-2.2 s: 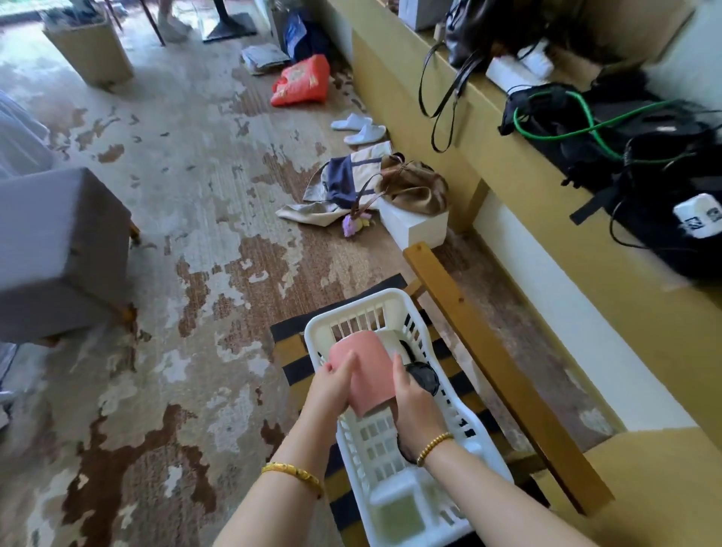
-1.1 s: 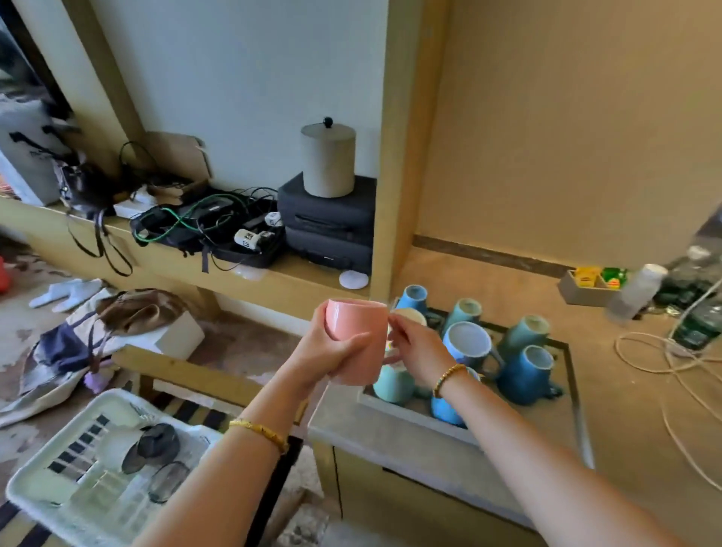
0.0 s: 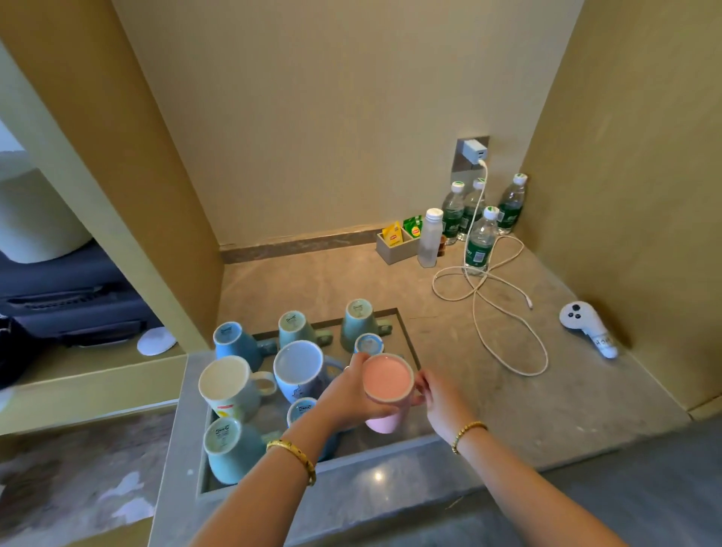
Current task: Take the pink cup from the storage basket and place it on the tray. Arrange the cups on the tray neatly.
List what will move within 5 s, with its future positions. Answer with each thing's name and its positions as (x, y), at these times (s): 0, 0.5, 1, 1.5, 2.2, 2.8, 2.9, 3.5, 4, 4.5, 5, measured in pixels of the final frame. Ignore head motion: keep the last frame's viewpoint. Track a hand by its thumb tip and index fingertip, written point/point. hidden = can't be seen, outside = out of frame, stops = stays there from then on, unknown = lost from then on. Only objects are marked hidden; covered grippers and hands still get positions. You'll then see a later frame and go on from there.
pink mug: (387, 390) (388, 397) (391, 404) (390, 404) (387, 395) stops
left hand: (403, 409)/(377, 360) (405, 416)/(380, 367) (407, 430)/(379, 361) (398, 421)/(376, 366) (237, 331)/(227, 308) (231, 347)/(239, 322) (232, 347)/(240, 322) (238, 345)/(232, 324) (232, 403)/(233, 360) (247, 392)/(223, 359) (236, 373)/(218, 377)
right hand: (420, 386)/(415, 394) (418, 392)/(414, 400) (416, 399)/(414, 407) (405, 371)/(392, 368) (287, 325)/(282, 317) (255, 346)/(246, 353) (254, 348)/(245, 353) (248, 345)/(232, 351) (258, 369)/(263, 371) (265, 353)/(265, 350) (248, 365)/(250, 373)

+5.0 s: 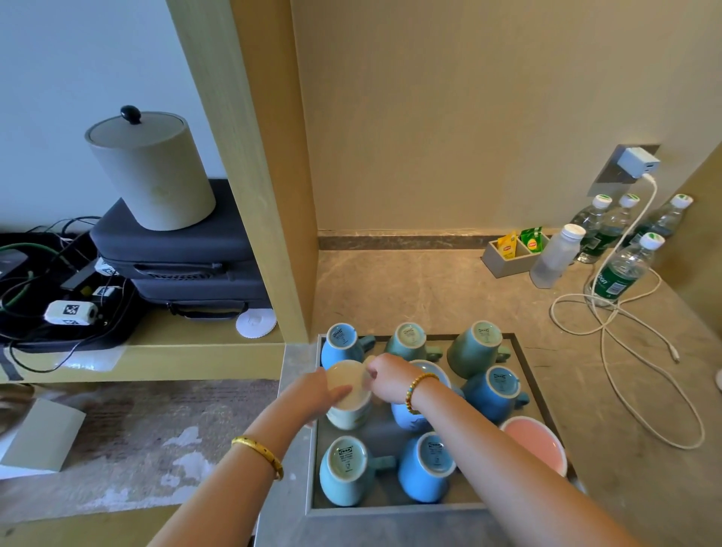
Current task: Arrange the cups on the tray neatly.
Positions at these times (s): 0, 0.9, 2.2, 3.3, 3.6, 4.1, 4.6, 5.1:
mint green tapered mug: (346, 469) (346, 469) (353, 459) (349, 458) (347, 463) (349, 466) (358, 458) (358, 458)
left hand: (349, 383)/(324, 380) (333, 379)/(324, 361) (366, 466)/(342, 417) (328, 388)/(318, 377) (366, 448)/(347, 423) (367, 437)/(343, 414) (397, 355)/(416, 318) (407, 353)/(414, 326)
right hand: (367, 379)/(373, 392) (343, 407)/(374, 373) (352, 406)/(359, 369) (362, 407)/(361, 393) (360, 436)/(381, 449) (381, 430)/(377, 430) (457, 365)/(447, 376) (447, 357)/(436, 354)

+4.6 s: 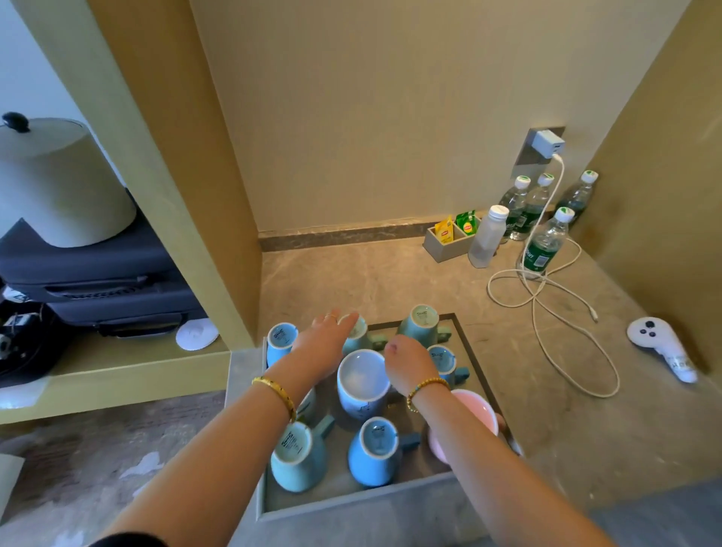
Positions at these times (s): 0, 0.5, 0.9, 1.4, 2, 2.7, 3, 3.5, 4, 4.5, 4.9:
left hand: (339, 347)/(355, 308) (351, 344)/(357, 317) (357, 327)/(349, 301) (367, 405)/(353, 345) (378, 394)/(345, 346) (381, 450)/(379, 409) (383, 442)/(370, 406) (347, 368)/(347, 351) (334, 342)/(343, 321) (349, 321)/(352, 308) (412, 337)/(412, 302)
right hand: (395, 349)/(387, 361) (387, 342)/(379, 341) (394, 351)/(392, 352) (379, 369)/(382, 363) (384, 363)/(395, 344) (399, 423)/(395, 424) (408, 420)/(400, 417) (390, 359)/(390, 348) (362, 326)/(365, 342) (397, 304)/(391, 297) (425, 322)/(426, 320)

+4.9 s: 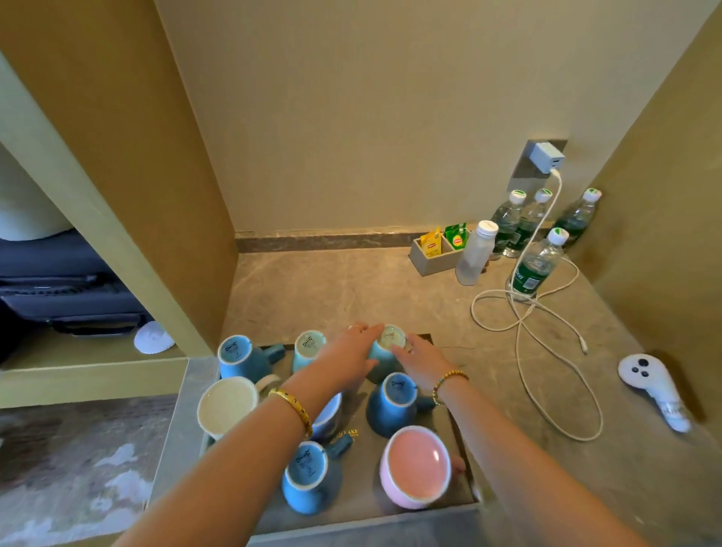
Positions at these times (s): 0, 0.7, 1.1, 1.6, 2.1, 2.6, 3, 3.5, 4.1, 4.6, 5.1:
mint green tapered mug: (235, 484) (235, 484) (235, 484) (235, 484) (235, 484) (235, 484) (235, 484) (217, 508) (199, 520) (212, 513) (212, 513)
sage green tapered mug: (310, 350) (319, 353) (305, 353) (293, 353) stops
wide pale blue mug: (325, 414) (325, 414) (325, 414) (325, 414) (304, 403) (285, 408) (285, 408) (297, 411) stops
left hand: (375, 360)/(380, 322) (320, 354)/(317, 332) (309, 364)/(306, 336) (280, 367)/(280, 323) (262, 390)/(256, 353) (264, 403)/(263, 369) (262, 406)/(270, 374) (264, 454)/(261, 440) (254, 438)/(259, 435) (321, 380)/(327, 347) (387, 358)/(393, 311)
right hand: (391, 344)/(395, 341) (374, 351)/(377, 317) (345, 343)/(356, 308) (298, 379)/(309, 357) (287, 432)/(304, 360) (270, 435)/(289, 363) (265, 439)/(301, 362) (277, 498)/(310, 443) (281, 499)/(302, 439) (401, 365)/(394, 355) (417, 353)/(399, 350)

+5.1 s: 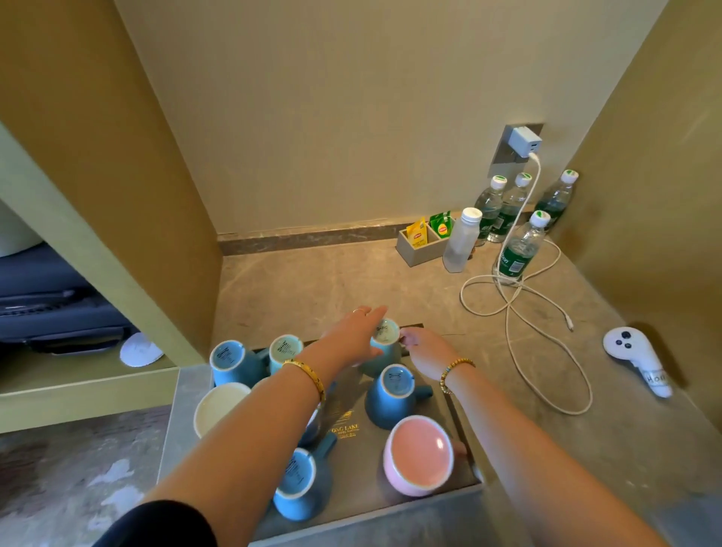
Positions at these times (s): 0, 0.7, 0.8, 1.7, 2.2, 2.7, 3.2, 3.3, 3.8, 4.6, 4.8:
pink mug: (419, 456) (419, 456) (419, 456) (419, 456) (419, 456) (419, 456) (419, 456) (412, 460) (416, 461) (373, 461) (367, 460)
sage green tapered mug: (382, 345) (350, 356) (349, 356) (349, 355) (342, 346) stops
dark blue tapered mug: (393, 395) (393, 395) (393, 395) (389, 402) (367, 405) (347, 406) (355, 411) (355, 411) (352, 397) stops
left hand: (382, 352)/(384, 304) (353, 352)/(346, 322) (352, 353)/(344, 324) (351, 350)/(344, 324) (326, 367)/(321, 337) (324, 389)/(329, 360) (363, 408)/(368, 368) (363, 405)/(365, 368) (383, 407)/(373, 359) (388, 485)/(362, 404) (386, 483)/(355, 406)
right hand: (411, 344)/(393, 343) (384, 343)/(368, 327) (376, 342)/(362, 327) (367, 382)/(380, 358) (363, 407)/(364, 370) (342, 416)/(349, 362) (409, 406)/(413, 385) (407, 413)/(409, 393) (428, 430)/(432, 445) (419, 450)/(396, 448) (402, 457)/(373, 450)

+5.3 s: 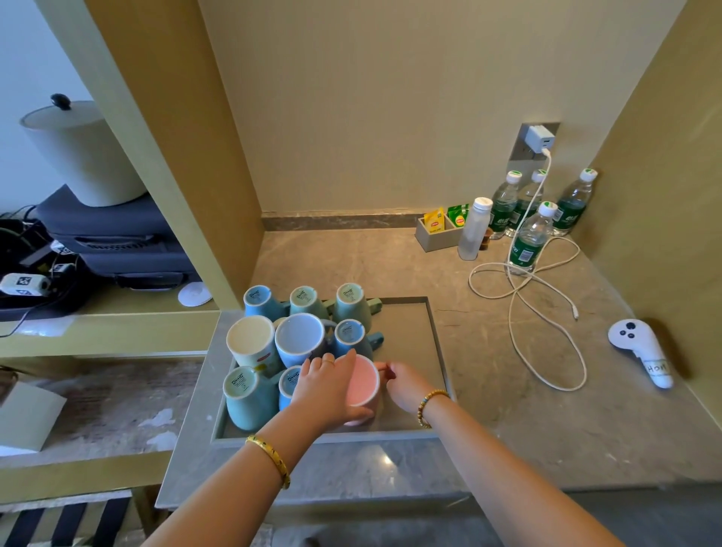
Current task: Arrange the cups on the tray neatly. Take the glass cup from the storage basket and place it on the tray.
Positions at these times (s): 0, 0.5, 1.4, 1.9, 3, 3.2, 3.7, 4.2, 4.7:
smoky glass cup: hidden hidden hidden outside outside outside outside (260, 334) (401, 298)
left hand: (373, 409)/(351, 346) (344, 358)/(335, 339) outside outside outside outside outside (276, 366)/(252, 322) (383, 317)/(389, 277)
right hand: (387, 377)/(373, 376) (382, 345)/(374, 337) outside outside outside outside outside (243, 356)/(257, 325) (378, 312)/(400, 287)

